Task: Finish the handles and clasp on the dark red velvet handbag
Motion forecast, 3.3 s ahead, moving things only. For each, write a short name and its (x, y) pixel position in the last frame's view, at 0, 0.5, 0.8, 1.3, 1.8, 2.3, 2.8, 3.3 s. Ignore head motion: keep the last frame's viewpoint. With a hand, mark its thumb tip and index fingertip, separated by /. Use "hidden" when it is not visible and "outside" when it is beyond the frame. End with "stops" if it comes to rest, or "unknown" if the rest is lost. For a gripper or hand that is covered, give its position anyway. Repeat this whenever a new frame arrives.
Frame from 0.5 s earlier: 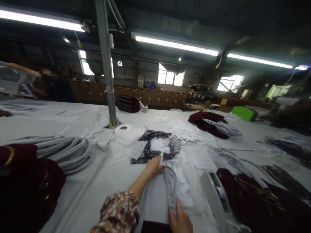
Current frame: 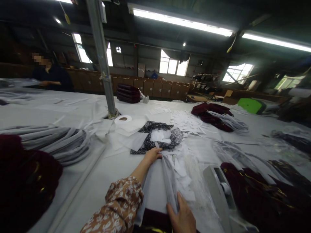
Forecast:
dark red velvet handbag with wrapped handles: (155, 224) outside outside outside outside outside outside outside
left hand: (163, 155)/(162, 150) (119, 172)/(123, 172) outside/(104, 220) outside outside outside outside/(162, 232) outside
right hand: (172, 204)/(177, 192) (173, 201)/(178, 192) (173, 200)/(178, 191) (174, 199)/(176, 195) outside outside outside outside

